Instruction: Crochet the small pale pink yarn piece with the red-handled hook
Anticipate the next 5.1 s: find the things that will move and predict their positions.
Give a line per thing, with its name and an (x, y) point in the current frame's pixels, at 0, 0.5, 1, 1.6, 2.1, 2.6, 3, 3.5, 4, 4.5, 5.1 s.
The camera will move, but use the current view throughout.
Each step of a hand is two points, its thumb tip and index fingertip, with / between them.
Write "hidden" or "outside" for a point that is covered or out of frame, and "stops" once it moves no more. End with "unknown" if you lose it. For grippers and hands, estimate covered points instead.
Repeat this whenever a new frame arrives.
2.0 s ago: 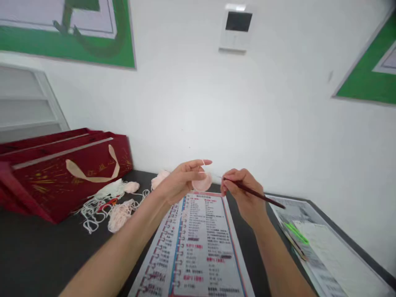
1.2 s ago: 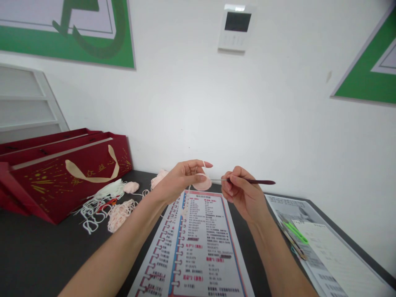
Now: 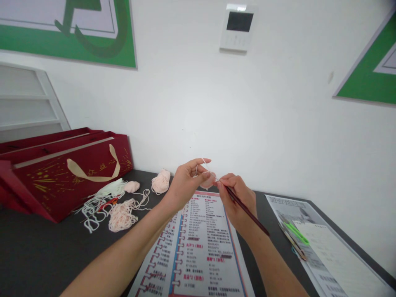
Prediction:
red-handled crochet hook: (239, 203) (241, 197) (231, 199) (228, 206) (238, 200) (240, 181) (236, 197) (246, 188) (251, 191) (248, 183) (249, 185)
small pale pink crochet piece: (207, 180) (207, 179) (209, 182) (206, 177) (204, 177) (209, 181) (209, 185) (203, 180) (199, 183) (200, 187) (206, 183)
left hand: (213, 172)/(212, 162) (213, 172)/(211, 160) (216, 178)/(218, 164) (213, 171)/(209, 158) (208, 170)/(210, 159) (214, 175)/(214, 160) (218, 179)/(217, 163) (210, 172)/(212, 160) (206, 177)/(213, 165) (209, 182)/(215, 173) (214, 177)/(214, 164)
right hand: (219, 186)/(219, 189) (223, 184)/(225, 186) (216, 188)/(214, 189) (214, 189)/(211, 192) (219, 186)/(219, 188) (226, 174)/(231, 180) (216, 183)/(218, 187) (225, 180)/(227, 181) (227, 186)/(230, 186) (232, 179)/(238, 185) (230, 177)/(234, 183)

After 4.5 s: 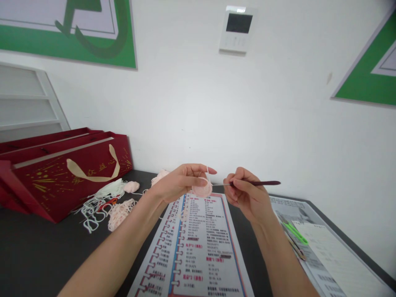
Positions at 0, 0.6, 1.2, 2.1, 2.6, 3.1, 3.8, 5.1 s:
red-handled crochet hook: (249, 183) (250, 185) (243, 205) (222, 205) (249, 189) (243, 180) (245, 187) (246, 182)
small pale pink crochet piece: (202, 187) (208, 183) (209, 181) (208, 184) (206, 176) (209, 180) (208, 181) (211, 183)
left hand: (210, 182)/(217, 173) (215, 177)/(216, 164) (214, 172)/(212, 161) (217, 175)/(216, 163) (211, 171)/(213, 160) (214, 174)/(215, 160) (214, 173)/(216, 162) (219, 178)/(219, 166)
right hand: (233, 180)/(239, 185) (231, 177)/(236, 183) (221, 187)/(222, 190) (215, 188)/(210, 187) (229, 176)/(230, 186) (228, 173)/(234, 182) (226, 180)/(229, 181) (232, 174)/(236, 183)

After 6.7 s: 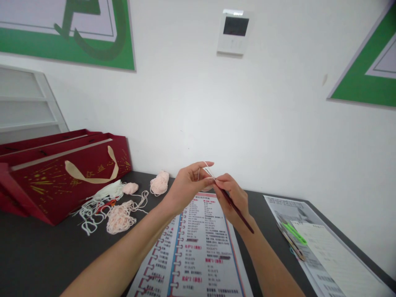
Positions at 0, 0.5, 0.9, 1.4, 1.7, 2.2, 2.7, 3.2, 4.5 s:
red-handled crochet hook: (230, 200) (226, 210) (247, 198) (237, 198) (238, 196) (248, 191) (252, 187) (244, 182) (232, 201)
small pale pink crochet piece: (207, 184) (203, 177) (202, 176) (209, 185) (208, 184) (198, 183) (199, 188) (206, 183) (208, 184)
left hand: (216, 179)/(215, 165) (210, 171)/(209, 157) (208, 172)/(210, 161) (218, 178)/(217, 163) (215, 177)/(217, 167) (204, 177)/(211, 166) (207, 182)/(214, 176) (214, 177)/(215, 166) (218, 178)/(217, 165)
right hand: (214, 188)/(213, 189) (213, 193)/(210, 198) (223, 180)/(224, 187) (216, 183)/(218, 187) (219, 185)/(219, 185) (224, 185)/(227, 186) (233, 182)/(239, 187) (229, 175)/(234, 183) (217, 189)/(213, 190)

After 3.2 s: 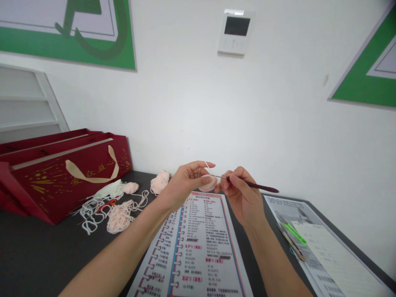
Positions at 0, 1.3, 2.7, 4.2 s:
red-handled crochet hook: (245, 183) (233, 201) (242, 197) (245, 182)
right hand: (230, 176)/(235, 184) (218, 190)/(214, 190) (219, 184)/(222, 188) (231, 175)/(236, 183)

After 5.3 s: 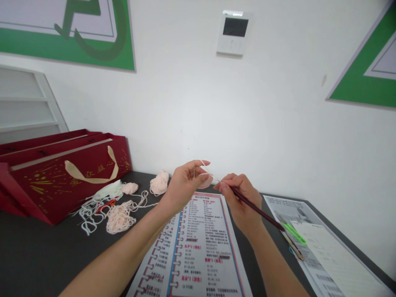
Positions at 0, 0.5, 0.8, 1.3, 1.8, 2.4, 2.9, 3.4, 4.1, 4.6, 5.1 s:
red-handled crochet hook: (246, 200) (229, 202) (220, 205) (244, 189) (250, 191) (234, 207) (248, 196) (256, 196) (245, 184) (250, 195) (239, 205)
small pale pink crochet piece: (205, 181) (205, 185) (204, 185) (201, 177) (204, 178) (208, 186) (197, 183) (195, 190) (206, 184) (204, 182) (204, 180)
left hand: (212, 174)/(211, 165) (217, 180)/(215, 166) (216, 176)/(214, 165) (206, 173)/(211, 161) (209, 175)/(212, 164) (217, 178)/(219, 167) (205, 177)/(210, 166) (203, 184)/(211, 177) (213, 179)/(214, 168) (211, 176)/(212, 168) (210, 174)/(210, 163)
right hand: (223, 185)/(224, 189) (214, 189)/(211, 190) (212, 190)/(206, 190) (224, 177)/(226, 187) (226, 182)/(230, 188) (216, 189)/(216, 188) (223, 187)/(225, 188) (229, 193)/(233, 193) (228, 176)/(232, 184) (226, 183)/(228, 187) (218, 186)/(219, 191)

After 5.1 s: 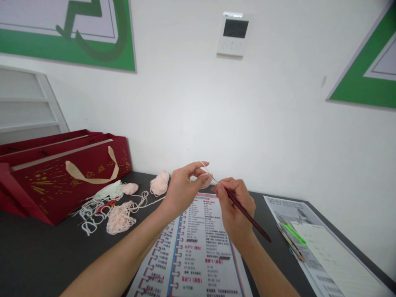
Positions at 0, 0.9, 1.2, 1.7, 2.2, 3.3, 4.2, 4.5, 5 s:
red-handled crochet hook: (239, 206) (237, 206) (244, 188) (248, 190) (223, 209) (251, 193) (251, 192) (248, 204) (231, 202)
small pale pink crochet piece: (205, 181) (204, 177) (202, 176) (204, 180) (207, 186) (192, 192) (205, 185) stops
left hand: (210, 175)/(210, 164) (211, 173)/(211, 160) (207, 174)/(211, 160) (209, 175)/(212, 162) (219, 179)/(217, 162) (200, 186)/(210, 177) (212, 178)/(212, 165) (213, 176)/(211, 163) (215, 181)/(214, 166)
right hand: (219, 186)/(219, 192) (217, 188)/(217, 190) (226, 177)/(228, 187) (226, 180)/(233, 190) (214, 192)/(212, 194) (227, 190)/(231, 192) (228, 182)/(231, 187) (223, 186)/(225, 191) (214, 188)/(212, 189)

